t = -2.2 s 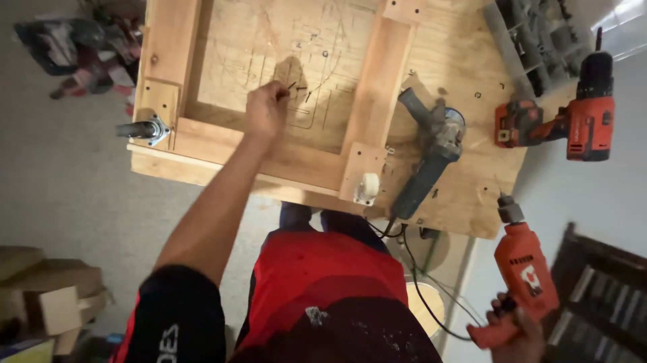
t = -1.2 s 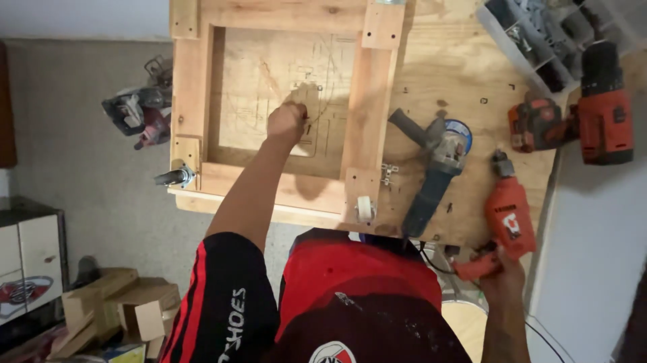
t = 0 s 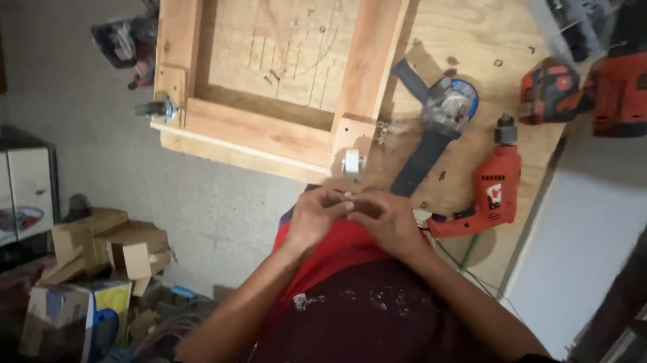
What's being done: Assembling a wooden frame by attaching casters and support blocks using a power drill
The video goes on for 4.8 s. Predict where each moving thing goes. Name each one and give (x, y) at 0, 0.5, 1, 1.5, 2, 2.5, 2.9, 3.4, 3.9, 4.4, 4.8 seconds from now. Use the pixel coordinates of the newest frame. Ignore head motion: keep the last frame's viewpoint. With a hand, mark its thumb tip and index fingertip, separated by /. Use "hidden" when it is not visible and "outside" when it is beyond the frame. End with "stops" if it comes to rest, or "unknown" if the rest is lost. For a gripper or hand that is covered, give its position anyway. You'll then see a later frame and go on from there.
left hand: (355, 205)/(353, 200) (340, 192)/(338, 187) (334, 195)/(334, 190) (328, 193)/(329, 186) (329, 194)/(332, 187) (330, 195)/(334, 188) (316, 175)/(317, 168) (315, 150)/(318, 147) (326, 141)/(329, 138) (339, 143)/(345, 140) (337, 144)/(343, 143)
right hand: (346, 215)/(349, 194) (369, 161)/(372, 156) (368, 155)/(368, 156) (364, 157)/(369, 160) (347, 197)/(348, 185) (345, 192)/(346, 185) (340, 177)/(340, 177) (341, 174)/(338, 172) (340, 173)/(337, 173) (339, 179)/(350, 180) (365, 175)/(374, 171)

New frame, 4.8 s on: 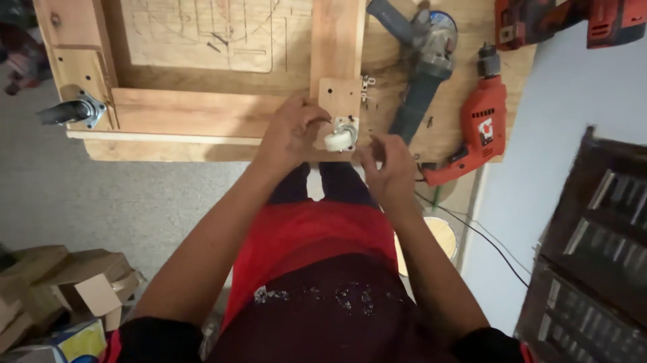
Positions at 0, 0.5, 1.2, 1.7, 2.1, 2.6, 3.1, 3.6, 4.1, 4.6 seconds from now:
orange and black cordless drill: (576, 18) (576, 18) outside (437, 139) (395, 132) (385, 127) (369, 125) (378, 143) (380, 138) (376, 136)
left hand: (322, 118)/(329, 115) (324, 125)/(338, 114) (347, 125)/(347, 131) (342, 125)/(345, 110) (341, 127)/(347, 117) (340, 128)/(347, 114) (337, 99)/(355, 86) (383, 121)/(402, 128) (393, 111)/(419, 109) (369, 111)/(399, 123)
right hand: (364, 145)/(374, 138) (520, 100)/(543, 93) outside (429, 165)/(436, 170) (386, 160)/(379, 145) (393, 148)/(371, 129) (393, 146)/(367, 133) (404, 141)/(392, 124) (388, 137)/(376, 124) (400, 145)/(396, 136)

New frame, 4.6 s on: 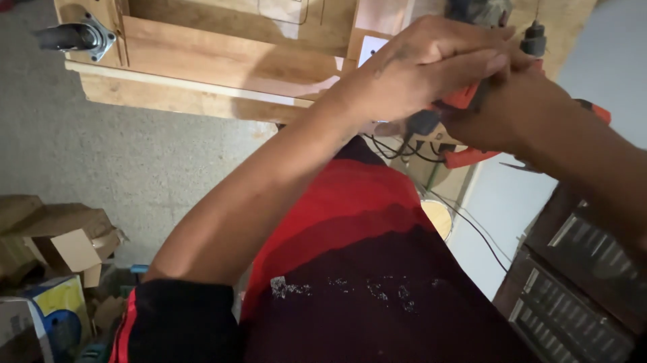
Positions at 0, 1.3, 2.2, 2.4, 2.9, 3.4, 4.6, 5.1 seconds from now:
orange and black cordless drill: (460, 97) (468, 74) (480, 67) (481, 66) (519, 93) (500, 90) (463, 94) (472, 86)
left hand: (502, 57)/(515, 79) (375, 68)/(393, 59) (388, 86)/(405, 78) (387, 88)/(400, 83) (386, 96)/(391, 98) (391, 80)/(393, 84) (381, 131)/(380, 96) (369, 109)/(366, 102)
right hand: (460, 114)/(453, 105) (497, 112)/(420, 72) (495, 113)/(444, 74) (497, 114)/(457, 89) (511, 129)/(468, 99) (485, 118)/(457, 104) (486, 125)/(463, 112) (477, 118)/(456, 106)

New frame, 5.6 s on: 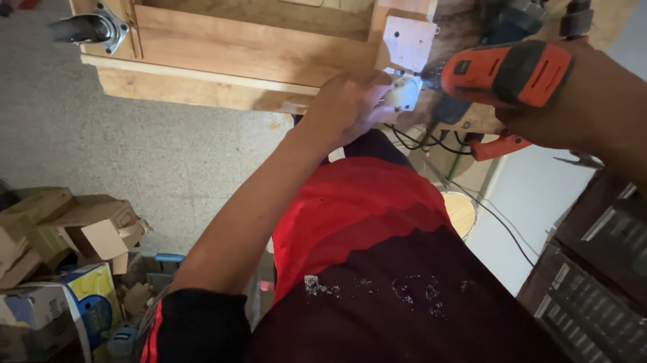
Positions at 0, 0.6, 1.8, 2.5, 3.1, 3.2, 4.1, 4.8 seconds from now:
orange and black cordless drill: (503, 75) (562, 112) (475, 147) (458, 142) (461, 140) (460, 138) (622, 155) (477, 109)
white swivel caster: (402, 92) (405, 77) (415, 76) stops
left hand: (393, 111)/(380, 95) (382, 81)/(395, 52) (394, 101)/(395, 92) (388, 98)/(382, 80) (385, 86)/(381, 58) (382, 87)/(383, 61) (389, 105)/(388, 76) (411, 121)/(397, 63)
right hand: (507, 108)/(492, 82) (524, 146)/(490, 120) (468, 165)/(473, 158) (454, 169)/(450, 159) (449, 159)/(440, 129) (453, 162)/(453, 152) (551, 168)/(564, 181) (462, 120)/(457, 120)

